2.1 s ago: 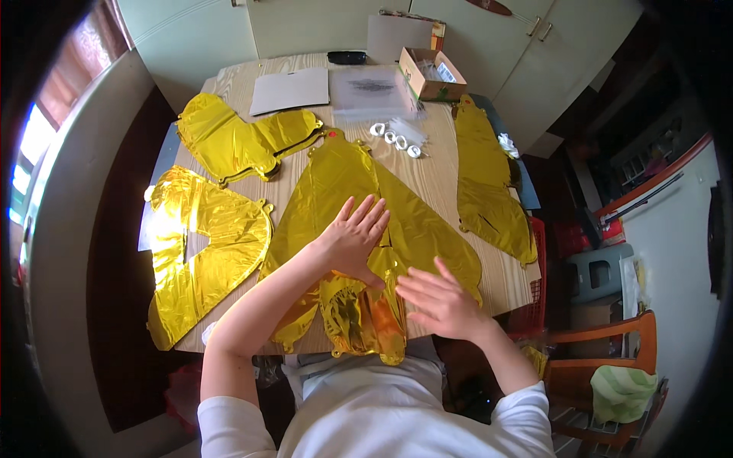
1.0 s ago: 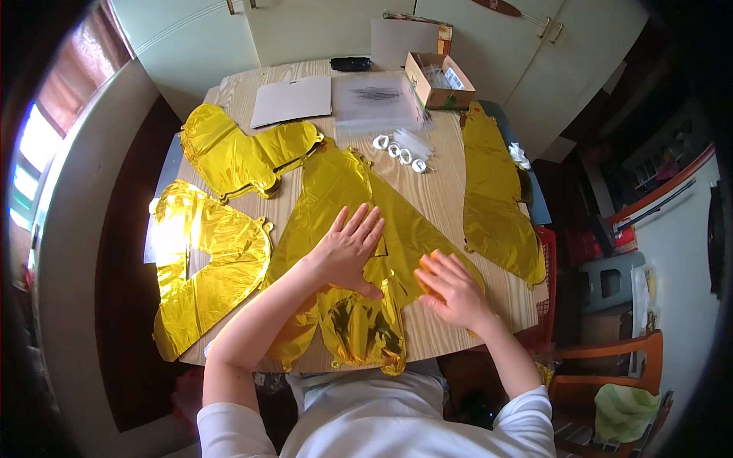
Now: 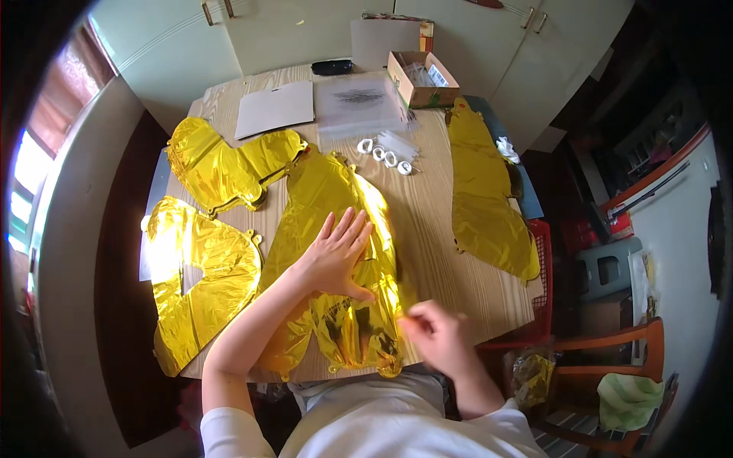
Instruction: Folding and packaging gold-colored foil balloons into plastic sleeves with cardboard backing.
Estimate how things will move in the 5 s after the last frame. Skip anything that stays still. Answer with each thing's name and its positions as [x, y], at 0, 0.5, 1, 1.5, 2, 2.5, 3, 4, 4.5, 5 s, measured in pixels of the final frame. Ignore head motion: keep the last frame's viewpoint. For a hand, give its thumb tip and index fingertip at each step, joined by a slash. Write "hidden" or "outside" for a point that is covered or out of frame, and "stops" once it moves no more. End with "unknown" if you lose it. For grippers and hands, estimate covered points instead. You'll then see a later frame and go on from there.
left hand: [369, 294]/[367, 221] [360, 247]/[347, 243] [353, 252]/[339, 250] [352, 254]/[339, 250] [351, 239]/[340, 237] [364, 207]/[352, 204] [361, 210]/[352, 204] [388, 305]/[390, 287] [391, 274]/[376, 265] [394, 272]/[377, 226]
right hand: [400, 319]/[412, 314] [336, 328]/[340, 316] [412, 303]/[397, 292] [409, 304]/[393, 296] [407, 307]/[395, 298] [407, 306]/[396, 299] stops

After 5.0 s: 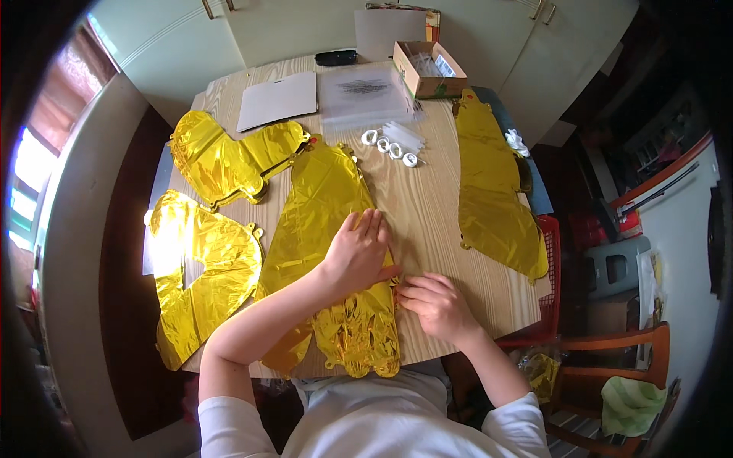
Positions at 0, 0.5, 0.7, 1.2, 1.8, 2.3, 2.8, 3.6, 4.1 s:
gold foil balloon: [332, 259] [335, 259] [336, 259] [336, 260] [336, 258] [336, 260] [335, 263] [338, 266] [343, 271]
left hand: [398, 268]/[381, 220] [387, 254]/[368, 179] [386, 251]/[368, 176] unknown
right hand: [415, 304]/[403, 299] [414, 306]/[402, 300] [419, 301]/[406, 299] [413, 280]/[396, 276] [429, 307]/[404, 306] [429, 304]/[409, 306] [400, 379]/[389, 360] [411, 370]/[406, 367] [412, 388]/[409, 373]

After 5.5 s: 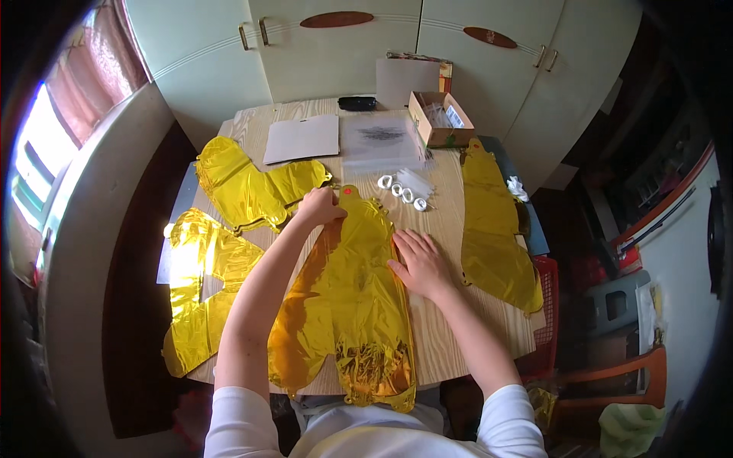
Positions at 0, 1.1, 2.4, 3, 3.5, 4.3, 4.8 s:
gold foil balloon: [350, 295] [353, 299] [350, 302] [358, 299] [358, 299] [357, 300] [369, 298]
left hand: [343, 217]/[332, 210] [353, 213]/[345, 201] [315, 314]/[315, 280] [329, 352]/[332, 325] [333, 352]/[337, 326] [292, 369]/[270, 353] [353, 371]/[342, 362]
right hand: [390, 260]/[398, 233] [389, 259]/[396, 231] [380, 251]/[388, 221] [405, 307]/[405, 276] [402, 311]/[401, 279] unknown

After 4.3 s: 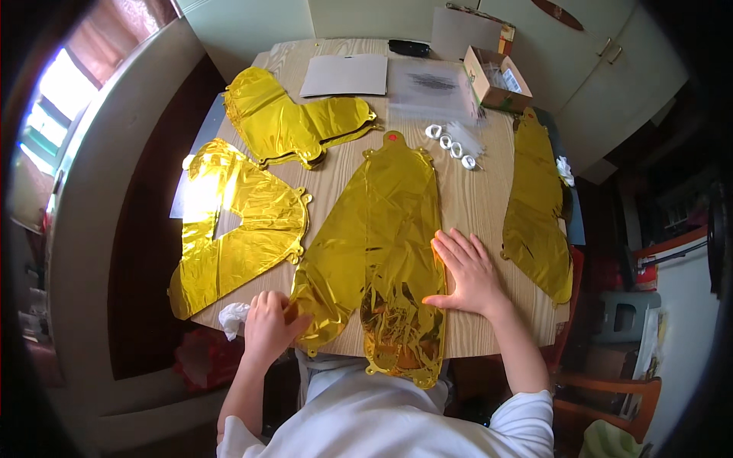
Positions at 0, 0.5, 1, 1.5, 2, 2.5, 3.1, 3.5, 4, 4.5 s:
gold foil balloon: [385, 254] [401, 255] stops
left hand: [304, 320]/[283, 301] [373, 334]/[363, 323] [425, 321]/[414, 305] [383, 277]/[389, 224] [386, 284]/[393, 229] [379, 295]/[395, 230] [366, 304]/[389, 225] [375, 266]/[377, 191] [371, 255]/[369, 177] [372, 255]/[370, 177]

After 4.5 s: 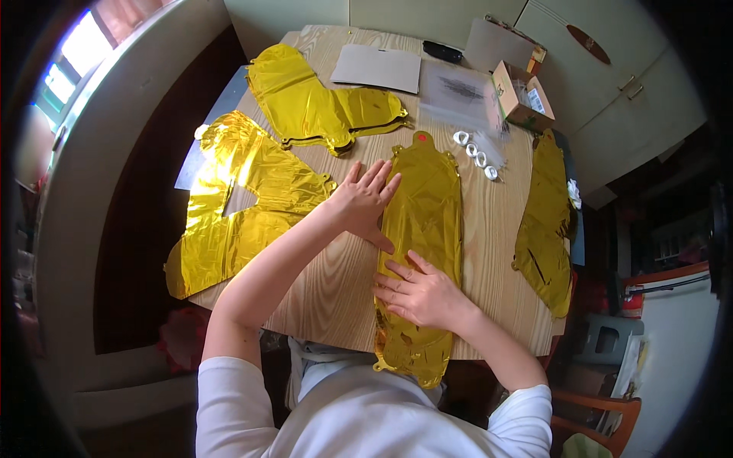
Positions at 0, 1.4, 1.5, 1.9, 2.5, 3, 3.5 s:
cardboard backing sheet: [378, 68] [378, 68] [378, 68] [382, 67] [425, 50] [441, 201] [424, 216]
left hand: [386, 251]/[395, 173] [389, 101]/[386, 93] [398, 98]/[394, 90] [400, 95]/[402, 87] [415, 66]/[419, 62] [432, 246]/[460, 219] [393, 257]/[418, 224]
right hand: [389, 308]/[377, 290] [461, 286]/[458, 262] [471, 279]/[467, 258] [469, 276]/[470, 254] [480, 260]/[476, 240] [472, 226]/[469, 210] [457, 233]/[467, 213]

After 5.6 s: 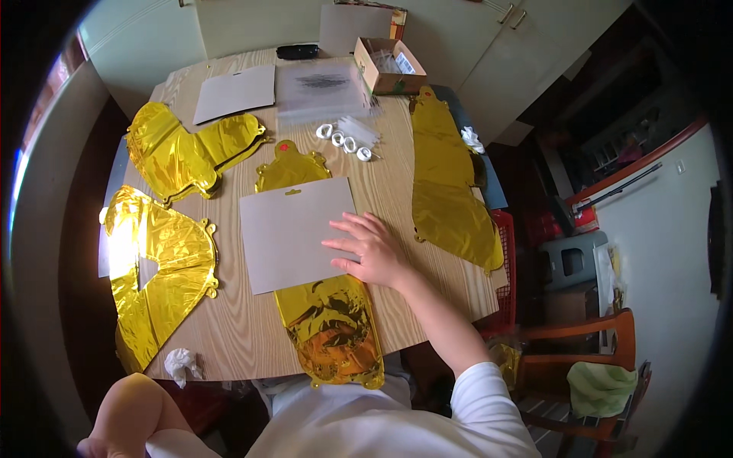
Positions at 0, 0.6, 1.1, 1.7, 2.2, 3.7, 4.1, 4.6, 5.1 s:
gold foil balloon: [318, 282] [318, 282] [318, 282] [320, 283] [321, 305] [323, 320] [325, 324] [328, 347] [330, 344]
cardboard backing sheet: [300, 235] [300, 235] [300, 235] [300, 235] [303, 259] [305, 273] [305, 277] [308, 301] [310, 297]
right hand: [335, 264]/[326, 244] [334, 264]/[327, 244] [339, 263]/[330, 244] [379, 352]/[356, 341] [376, 372]/[354, 366] [368, 334]/[347, 323] [368, 336]/[350, 332] [373, 355]/[356, 352] [373, 355]/[352, 349]

